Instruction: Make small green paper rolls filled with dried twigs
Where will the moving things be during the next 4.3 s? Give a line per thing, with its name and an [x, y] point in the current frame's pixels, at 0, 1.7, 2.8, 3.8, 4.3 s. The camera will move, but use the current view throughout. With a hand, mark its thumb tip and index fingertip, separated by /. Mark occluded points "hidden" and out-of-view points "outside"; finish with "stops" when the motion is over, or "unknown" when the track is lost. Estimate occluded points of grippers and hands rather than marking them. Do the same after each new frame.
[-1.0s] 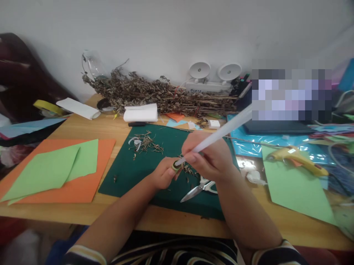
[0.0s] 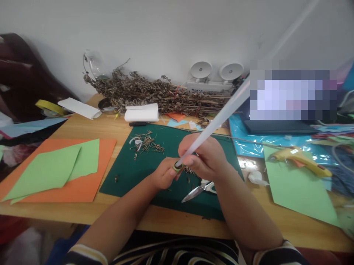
translucent hot glue stick: [218, 120] [221, 130] [223, 132] [225, 139] [229, 135]
right hand: [184, 162]/[183, 161] [182, 161]/[185, 168] [187, 159]/[185, 163] [182, 159]/[185, 166] [187, 155]/[188, 163]

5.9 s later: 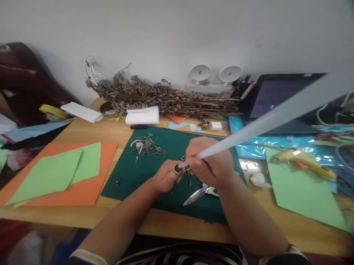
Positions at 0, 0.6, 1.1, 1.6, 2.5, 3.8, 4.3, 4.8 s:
green paper roll: [178, 169] [177, 170] [178, 169] [177, 170] [173, 175] [136, 149] [138, 150] [159, 159]
translucent hot glue stick: [232, 140] [236, 144] [223, 123] [236, 137] [265, 119] [175, 172] [174, 169] [168, 169]
left hand: [175, 175]/[177, 183] [175, 174]/[178, 182] [176, 174]/[177, 182] [176, 175]/[177, 183] [173, 182]/[176, 176] [126, 138]/[129, 137] [125, 137]/[127, 139] [149, 140]/[157, 140]
right hand: [187, 159]/[190, 168] [188, 161]/[188, 170] [186, 158]/[186, 166] [194, 156]/[192, 165] [260, 117]/[240, 118] [192, 186]/[177, 173] [192, 182]/[178, 170] [177, 186]/[176, 184]

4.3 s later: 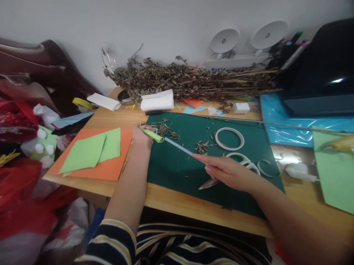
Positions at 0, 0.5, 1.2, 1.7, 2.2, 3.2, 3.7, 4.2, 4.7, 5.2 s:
green paper roll: [152, 135] [173, 142] [178, 145] [186, 135] [184, 134] [186, 131] [188, 130] [188, 129] [187, 129] [184, 130]
translucent hot glue stick: [189, 152] [182, 151] stops
left hand: [140, 121]/[142, 123] [162, 124]/[170, 123] unknown
right hand: [208, 166]/[193, 154] [192, 168]/[191, 167] [198, 163]/[196, 164] [213, 151]/[206, 150] [212, 150]/[205, 151] [213, 148]/[211, 154] [215, 149]/[214, 153] [217, 143]/[213, 147] [215, 142]/[216, 143] [213, 147]/[216, 150]

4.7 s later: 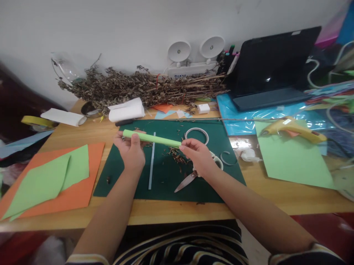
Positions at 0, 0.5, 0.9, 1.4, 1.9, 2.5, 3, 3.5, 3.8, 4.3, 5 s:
green paper roll: [153, 138] [149, 141] [147, 140] [149, 142] [150, 139] [146, 140] [140, 151] [134, 160] [133, 138] [131, 135] [129, 137]
white-handled scissors: [196, 173] [196, 173] [196, 173] [196, 173] [196, 173] [196, 173] [196, 172] [214, 136] [198, 131] [186, 149] [187, 148]
left hand: [134, 133]/[125, 135] [137, 136]/[123, 132] [168, 150]/[166, 143] [174, 155]/[171, 154] [172, 157]/[168, 156] [165, 150]/[164, 153] [167, 154]/[166, 148] [162, 150]/[159, 144] [156, 141]/[154, 145] [153, 136]/[154, 139] [153, 139]/[153, 139]
right hand: [180, 146]/[182, 147] [177, 152]/[181, 153] [176, 154]/[181, 156] [175, 156]/[180, 158] [171, 160]/[177, 161] [189, 160]/[185, 157] [208, 173]/[205, 166] [216, 148]/[219, 140] [198, 149]/[199, 135] [188, 160]/[191, 155] [192, 156]/[194, 150]

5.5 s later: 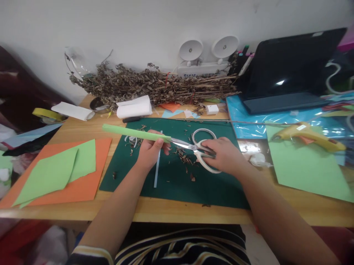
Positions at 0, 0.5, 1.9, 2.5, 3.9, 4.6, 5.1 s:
green paper roll: [137, 134] [136, 133] [131, 136] [131, 138] [139, 134] [126, 138] [129, 141]
white-handled scissors: [195, 148] [196, 149] [192, 153] [192, 152] [201, 145] [189, 154] [192, 154]
left hand: [163, 138]/[162, 139] [163, 140]/[161, 141] [163, 143]/[159, 144] [164, 146]/[161, 145] [165, 143]/[163, 145] [152, 136]/[155, 143] [152, 139]/[160, 139]
right hand: [201, 157]/[200, 151] [201, 158]/[201, 153] [192, 165]/[199, 158] [192, 165]/[200, 158] [198, 159]/[201, 150] [192, 169]/[194, 160] [191, 166]/[197, 158]

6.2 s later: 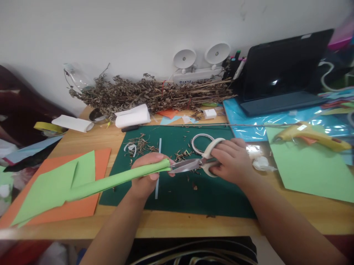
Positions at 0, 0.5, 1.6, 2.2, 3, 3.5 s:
green paper roll: [119, 178] [112, 181] [107, 172] [108, 161] [127, 140] [142, 134]
white-handled scissors: [200, 163] [202, 165] [195, 167] [189, 168] [194, 152] [193, 153]
left hand: [155, 178]/[160, 159] [160, 182]/[165, 165] [155, 169]/[158, 160] [153, 160]/[156, 159] [164, 148]/[161, 150] [167, 151]/[166, 153]
right hand: [211, 157]/[211, 158] [213, 157]/[215, 160] [198, 172]/[204, 166] [192, 181]/[197, 172] [196, 164]/[201, 161] [193, 164]/[199, 161]

